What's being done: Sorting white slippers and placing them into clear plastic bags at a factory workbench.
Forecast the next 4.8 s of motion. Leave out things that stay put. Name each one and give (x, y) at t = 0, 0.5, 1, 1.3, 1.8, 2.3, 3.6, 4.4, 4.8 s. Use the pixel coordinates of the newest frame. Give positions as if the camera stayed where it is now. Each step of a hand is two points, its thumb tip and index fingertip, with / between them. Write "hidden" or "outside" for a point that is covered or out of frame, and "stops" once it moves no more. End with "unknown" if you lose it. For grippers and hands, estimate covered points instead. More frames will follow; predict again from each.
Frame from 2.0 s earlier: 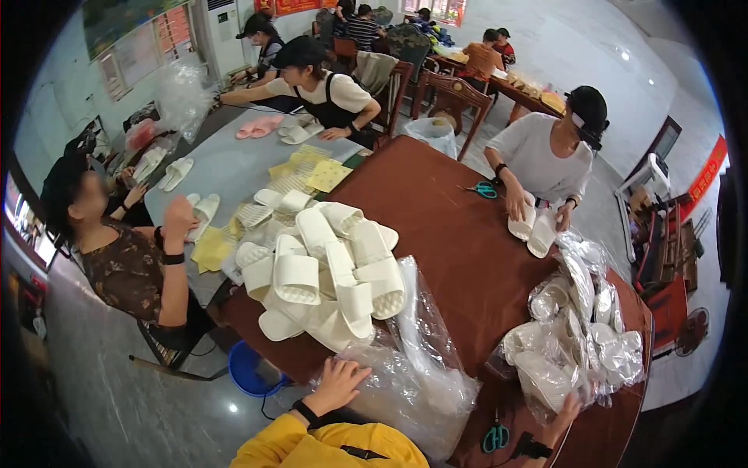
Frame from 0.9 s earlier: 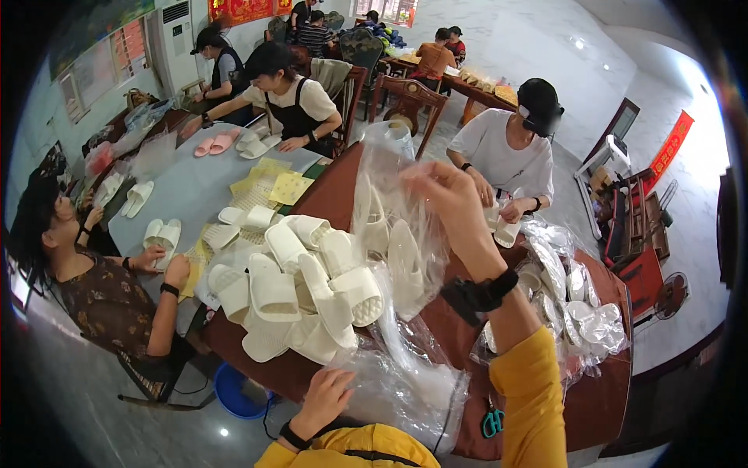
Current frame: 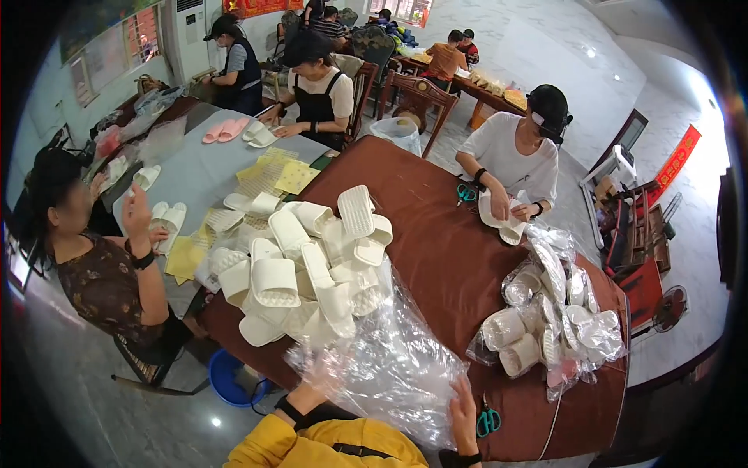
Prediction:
clear plastic bag: (386, 369) (394, 403) (391, 395) (395, 391) (380, 389) stops
long bag of white ties: (409, 322) (409, 322) (409, 322) (409, 322) (409, 322) (409, 322) (409, 334) (438, 295) (415, 319)
left hand: (347, 377)/(352, 354) (349, 384)/(363, 350) (336, 427)/(373, 393) (335, 417)/(371, 395) (341, 405)/(371, 389) (296, 308)/(277, 284) (386, 371)/(397, 348) (393, 395)/(409, 375) (397, 393)/(409, 369)
right hand: (456, 402)/(475, 375) (431, 431)/(445, 397) (426, 438)/(449, 405) (426, 453)/(427, 431) (423, 443)/(418, 425) (427, 447)/(433, 419) (425, 336)/(427, 334) (432, 311)/(421, 294) (428, 392)/(432, 367)

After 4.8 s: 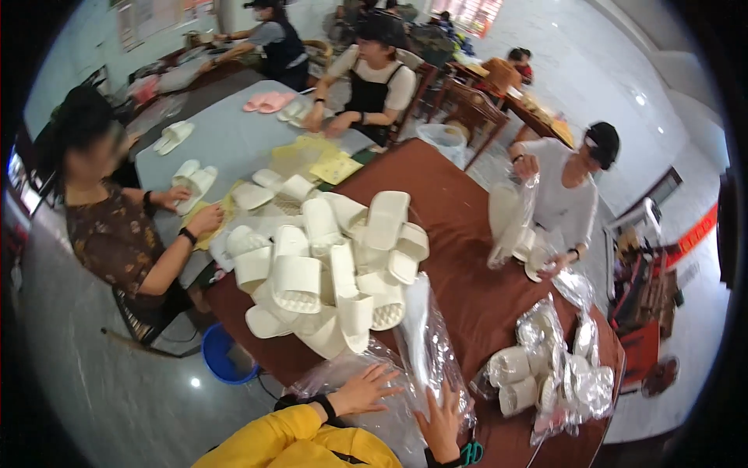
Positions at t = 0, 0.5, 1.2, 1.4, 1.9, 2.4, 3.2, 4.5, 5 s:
clear plastic bag: (508, 379) (508, 379) (512, 379) (516, 381) (524, 353) (430, 342) (421, 351) (454, 351) (429, 402)
pair of white slippers: (513, 380) (513, 380) (514, 378) (517, 379) (522, 355) (430, 339) (414, 354) (326, 253) (326, 253)
left hand: (386, 407)/(403, 386) (384, 400)/(398, 378) (350, 392)/(358, 368) (352, 390)/(358, 368) (360, 393)/(368, 378) (415, 372)/(407, 341) (369, 363)/(366, 352) (350, 403)/(364, 385) (342, 401)/(363, 380)
right hand: (418, 412)/(428, 389) (432, 421)/(447, 396) (521, 395)/(534, 377) (519, 381)/(533, 362) (524, 343)/(521, 339) (540, 354)/(536, 342) (461, 333)/(463, 335) (516, 408)/(529, 382) (414, 443)/(431, 424)

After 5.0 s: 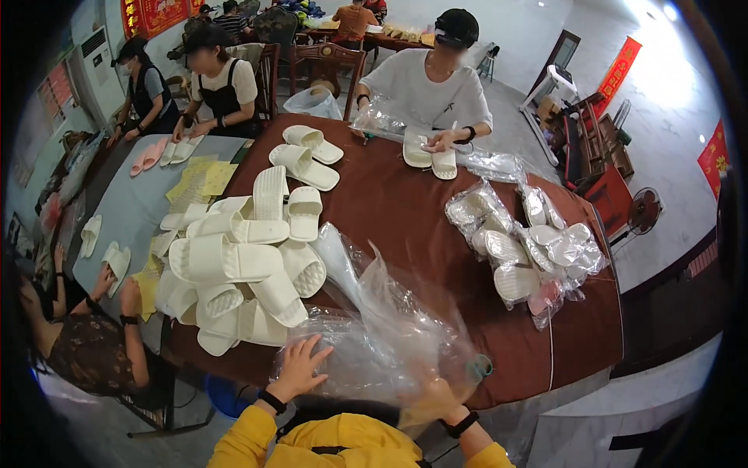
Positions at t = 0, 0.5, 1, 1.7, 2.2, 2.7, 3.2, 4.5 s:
long bag of white ties: (372, 292) (372, 292) (372, 292) (376, 289) (388, 278) stops
clear plastic bag: (397, 339) (370, 378) (361, 374) (357, 360) stops
pair of white slippers: (228, 253) (228, 253) (228, 253) (228, 253) (228, 255) (310, 270) (377, 345) (368, 337)
left hand: (326, 378)/(331, 349) (343, 356)/(355, 333) (328, 413)/(355, 391) (332, 395)/(347, 375) (220, 259)/(207, 234) (246, 256)/(262, 200) (332, 344)/(352, 325) (358, 390)/(374, 372)
right hand: (410, 385)/(415, 359) (423, 376)/(421, 359) (418, 391)/(421, 364) (405, 346)/(404, 330) (418, 306)/(409, 288) (410, 347)/(410, 313) (414, 361)/(434, 338) (461, 314)/(461, 311)

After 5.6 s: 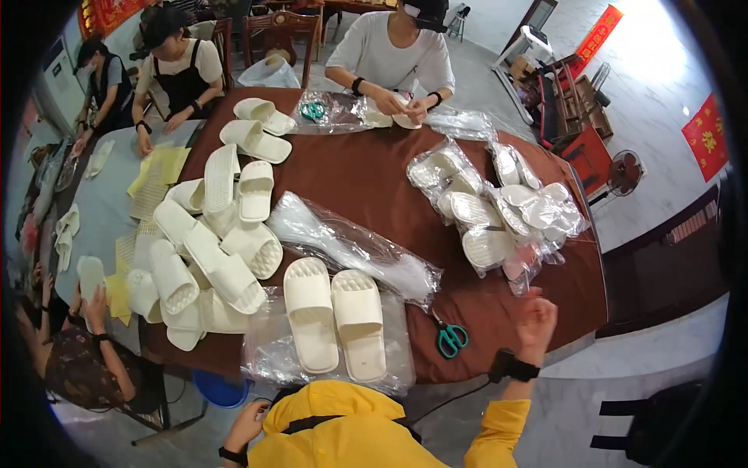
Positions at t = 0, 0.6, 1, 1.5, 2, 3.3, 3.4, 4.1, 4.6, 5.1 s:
left hand: (269, 414)/(268, 405) (324, 381)/(328, 365) (336, 387)/(339, 381) (314, 390)/(311, 386) (314, 350)/(311, 346) (343, 330)/(324, 304) (345, 325)/(327, 303) (343, 329)/(324, 312) (348, 328)/(332, 310) (325, 324)/(324, 309)
right hand: (544, 305)/(543, 306) (390, 376)/(384, 381) (471, 369)/(455, 382) (389, 359)/(387, 356) (348, 345)/(357, 330) (335, 336)/(349, 331) (336, 343)/(352, 323) (344, 261)/(343, 253) (300, 273)/(311, 272) (335, 285)/(335, 283)

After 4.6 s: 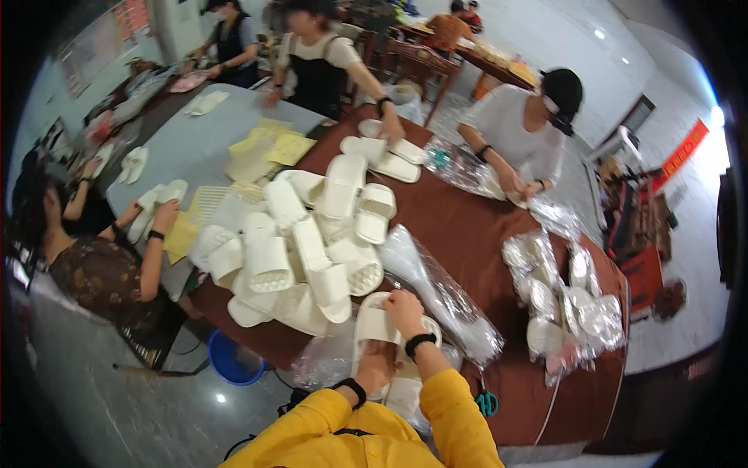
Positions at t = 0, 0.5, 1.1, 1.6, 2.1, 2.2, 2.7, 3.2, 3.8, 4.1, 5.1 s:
pair of white slippers: (267, 257) (267, 257) (267, 257) (267, 257) (267, 257) (267, 257) (267, 257) (267, 257) (267, 257) (267, 257) (285, 241)
left hand: (401, 364)/(393, 343) (393, 354)/(396, 340) (410, 326)/(413, 326) (407, 335)/(410, 332) (405, 336)/(408, 333) (406, 337)/(409, 334) (404, 337)/(405, 334) (406, 337)/(406, 336) (403, 337)/(402, 337) (402, 335)/(403, 335) (282, 261)/(268, 226)
right hand: (382, 299)/(392, 302) (417, 324)/(418, 322) (428, 330)/(427, 318) (424, 335)/(426, 331) (419, 335)/(418, 332) (419, 335)/(417, 333) (414, 338)/(416, 335) (411, 340)/(414, 337) (411, 338)/(411, 336) (409, 338)/(410, 335) (417, 362)/(433, 328)

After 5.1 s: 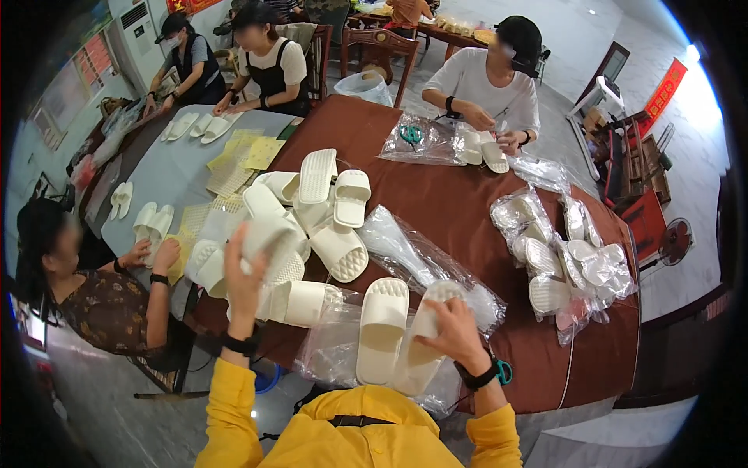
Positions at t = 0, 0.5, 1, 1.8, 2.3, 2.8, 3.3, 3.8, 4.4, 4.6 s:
pair of white slippers: (406, 333) (344, 254) (325, 253) stops
pair of white slippers: (269, 240) (134, 298) (242, 339) (450, 352) (455, 330) (310, 292) (305, 315) (402, 342) (414, 330) (394, 334)
left hand: (266, 258)/(246, 227) (109, 365)/(94, 323) (244, 406)/(166, 342) (418, 359)/(432, 338) (432, 355)/(463, 334) (310, 312)/(313, 289) (294, 332)/(293, 309) (401, 351)/(404, 345) (417, 350)/(423, 325) (388, 349)/(394, 339)
right hand: (419, 340)/(428, 302) (334, 256)/(376, 193) (386, 319)/(370, 279) (474, 376)/(492, 355) (482, 361)/(505, 331) (429, 392)/(429, 373) (398, 366)/(395, 344) (415, 356)/(415, 342) (460, 338)/(467, 319) (482, 338)/(483, 328)

